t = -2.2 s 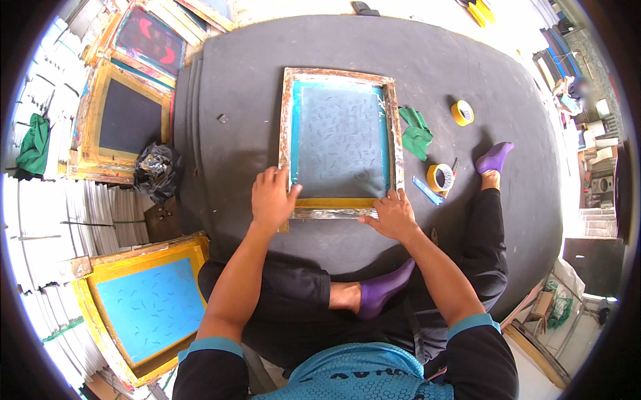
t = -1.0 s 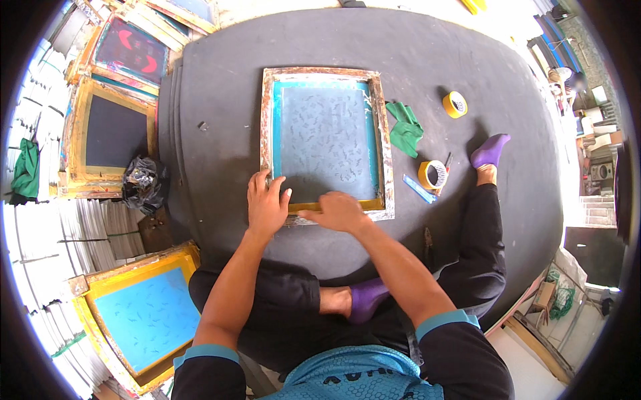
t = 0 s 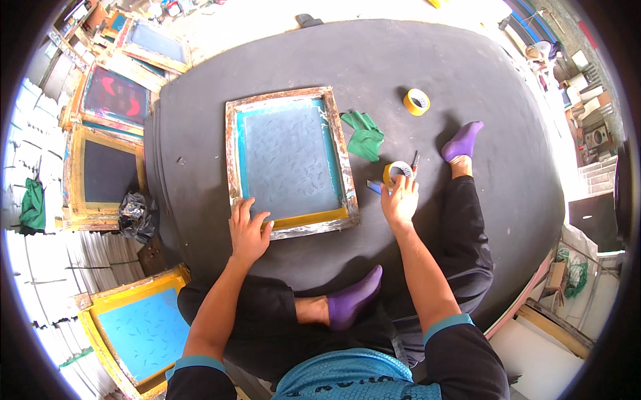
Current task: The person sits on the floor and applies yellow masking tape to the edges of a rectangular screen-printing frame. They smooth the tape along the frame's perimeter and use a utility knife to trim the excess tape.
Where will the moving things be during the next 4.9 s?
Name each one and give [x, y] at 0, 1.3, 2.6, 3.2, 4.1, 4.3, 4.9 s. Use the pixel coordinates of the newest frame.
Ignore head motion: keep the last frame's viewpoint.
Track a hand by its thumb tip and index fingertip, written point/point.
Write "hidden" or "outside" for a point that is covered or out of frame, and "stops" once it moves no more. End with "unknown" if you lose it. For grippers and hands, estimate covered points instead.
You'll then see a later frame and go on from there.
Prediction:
yellow tape roll: [398, 174] [331, 218] [317, 226] [334, 251] [345, 246] [346, 247] [347, 251]
left hand: [270, 224]/[266, 215] [324, 212]/[303, 187] [294, 216]/[300, 210] [337, 246]/[334, 234] [309, 231]/[309, 227] [307, 236]/[308, 233] [296, 239]/[296, 237]
right hand: [383, 187]/[392, 181] [345, 237]/[364, 227] [365, 231]/[359, 231] [344, 239]/[343, 235] [345, 249]/[349, 233] [348, 250]/[348, 235] [343, 258]/[341, 235]

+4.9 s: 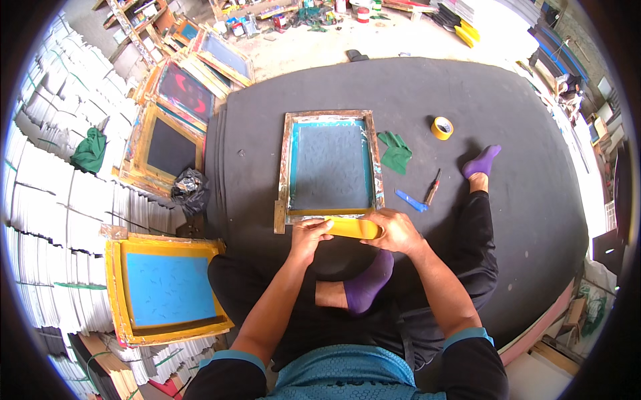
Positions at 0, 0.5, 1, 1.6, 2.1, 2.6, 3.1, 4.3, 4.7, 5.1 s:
yellow tape roll: [371, 230] [406, 235] [408, 230] [401, 217] [398, 215] [397, 216] [396, 216] [402, 212] stops
blue utility knife: [411, 201] [411, 201] [411, 201] [411, 201] [411, 201] [411, 201] [411, 201] [404, 198] [412, 171] [384, 218]
left hand: [329, 221]/[330, 221] [294, 231]/[294, 233] [293, 233]/[289, 234] [293, 225]/[287, 227] [295, 226]/[288, 230] [293, 222]/[286, 222] stops
right hand: [367, 241]/[367, 219] [401, 247]/[403, 229] [401, 232]/[406, 225] [395, 219]/[400, 215] [394, 218]/[400, 215] [392, 219]/[400, 216] [391, 220]/[396, 214] [408, 206]/[414, 199] [412, 185]/[416, 181] [383, 227]/[389, 217]

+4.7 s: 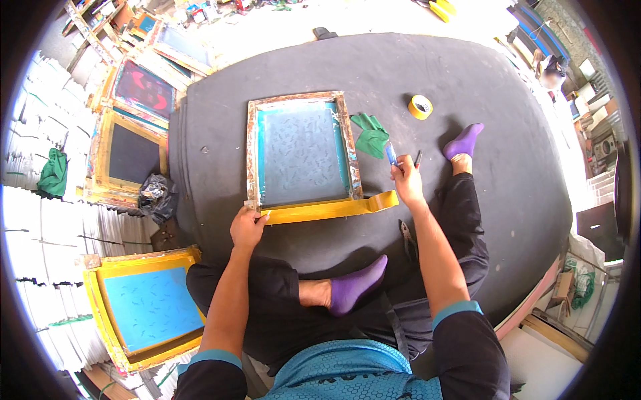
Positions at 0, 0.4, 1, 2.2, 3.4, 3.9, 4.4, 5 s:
yellow tape roll: [384, 201] [384, 201] [384, 201] [383, 211] [406, 159] stops
blue utility knife: [392, 155] [364, 208] [361, 205] [390, 208] [396, 176] stops
left hand: [267, 217]/[259, 218] [268, 216]/[260, 217] [267, 216]/[260, 218] [265, 216]/[258, 217] [266, 220]/[260, 219] [264, 205]/[257, 204] [258, 209]/[255, 211] [258, 207]/[256, 207]
right hand: [392, 170]/[396, 165] [364, 217]/[370, 205] [363, 218]/[364, 200] [383, 217]/[393, 208] [343, 211]/[346, 205] [359, 202]/[358, 196] [362, 200]/[363, 194] [358, 196]/[359, 195]

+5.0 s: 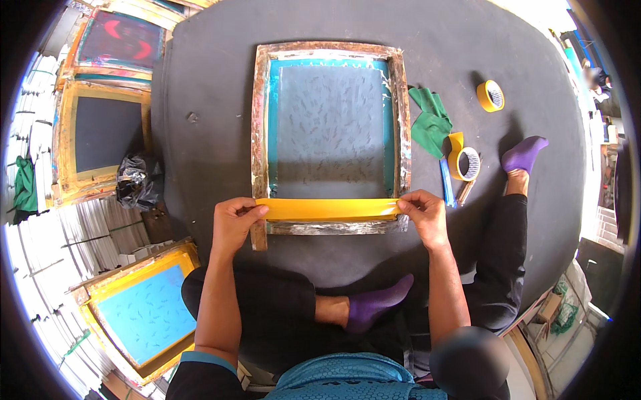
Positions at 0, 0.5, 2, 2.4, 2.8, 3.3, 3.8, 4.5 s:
strip of yellow tape: [329, 209] [331, 201] [333, 216] [333, 216] [334, 218] [333, 219] stops
left hand: [266, 209]/[263, 206] [262, 205]/[258, 203] [270, 220]/[269, 218] [268, 217]/[266, 216] [267, 219]/[266, 218] [266, 222]/[267, 221] [265, 224]/[266, 221] [271, 225]/[267, 220]
right hand: [400, 204]/[401, 200] [401, 201]/[402, 191] [393, 214]/[390, 212] [393, 212]/[390, 212] [393, 215]/[390, 215] [394, 218]/[393, 221] [397, 222]/[393, 222] [397, 223]/[398, 224]

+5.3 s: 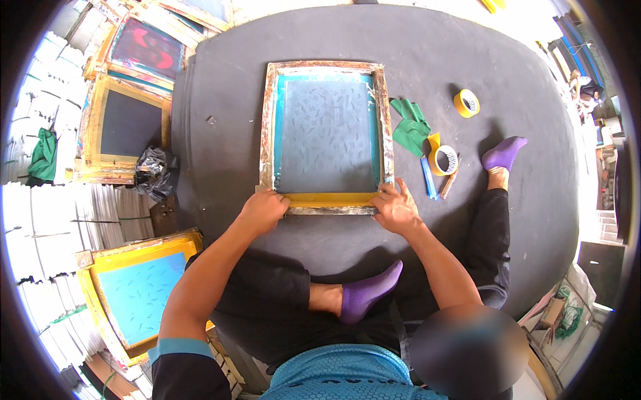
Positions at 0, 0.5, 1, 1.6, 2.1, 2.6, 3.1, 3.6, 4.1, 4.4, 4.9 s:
strip of yellow tape: [330, 203] [332, 202] [332, 205] [328, 210] [328, 216] [328, 216] [328, 216] [328, 216] [328, 216] [328, 216] [317, 206]
left hand: [278, 216]/[280, 207] [292, 209]/[292, 198] [283, 204]/[285, 200] [281, 216]/[283, 202] [349, 225]/[343, 195] [313, 226]/[289, 195] [338, 230]/[325, 197] [305, 232]/[287, 199] [301, 228]/[288, 197] [292, 229]/[282, 202] [262, 202]/[249, 194]
right hand: [375, 217]/[375, 202] [370, 211]/[371, 197] [382, 204]/[377, 197] [377, 219]/[377, 201] [350, 230]/[358, 198] [357, 229]/[365, 197] [340, 232]/[354, 200] [365, 227]/[378, 198] [302, 224]/[316, 195] [322, 224]/[325, 197] [365, 208]/[371, 194]

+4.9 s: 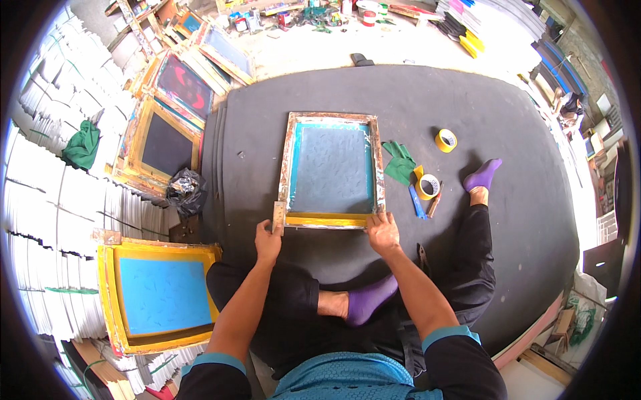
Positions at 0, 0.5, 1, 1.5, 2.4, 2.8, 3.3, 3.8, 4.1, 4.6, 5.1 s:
wooden screen-printing frame with blue mesh: [332, 169] [310, 172] [313, 179] [334, 189] [341, 191] stops
yellow tape roll: [428, 186] [428, 186] [428, 186] [428, 186] [428, 186] [430, 183] [430, 188] [392, 220] [376, 245] [373, 246] [387, 246]
strip of yellow tape: [327, 221] [280, 213] [266, 209] [274, 195] [282, 191] stops
left hand: [278, 225]/[267, 220] [287, 222]/[267, 221] [271, 220]/[261, 217] [279, 226]/[270, 220] [271, 222]/[267, 214] [303, 226]/[300, 216] [343, 237]/[342, 227] [378, 214]/[368, 199] [366, 230]/[362, 229] [355, 229]/[351, 227] [333, 229]/[331, 230]
right hand: [365, 231]/[370, 220] [335, 224]/[329, 212] [324, 234]/[324, 215] [353, 239]/[359, 224] [361, 240]/[369, 226] [413, 186]/[426, 181] [417, 176]/[423, 178] [388, 206]/[386, 207] [368, 231]/[366, 231] [364, 252]/[377, 236] [382, 251]/[382, 234]

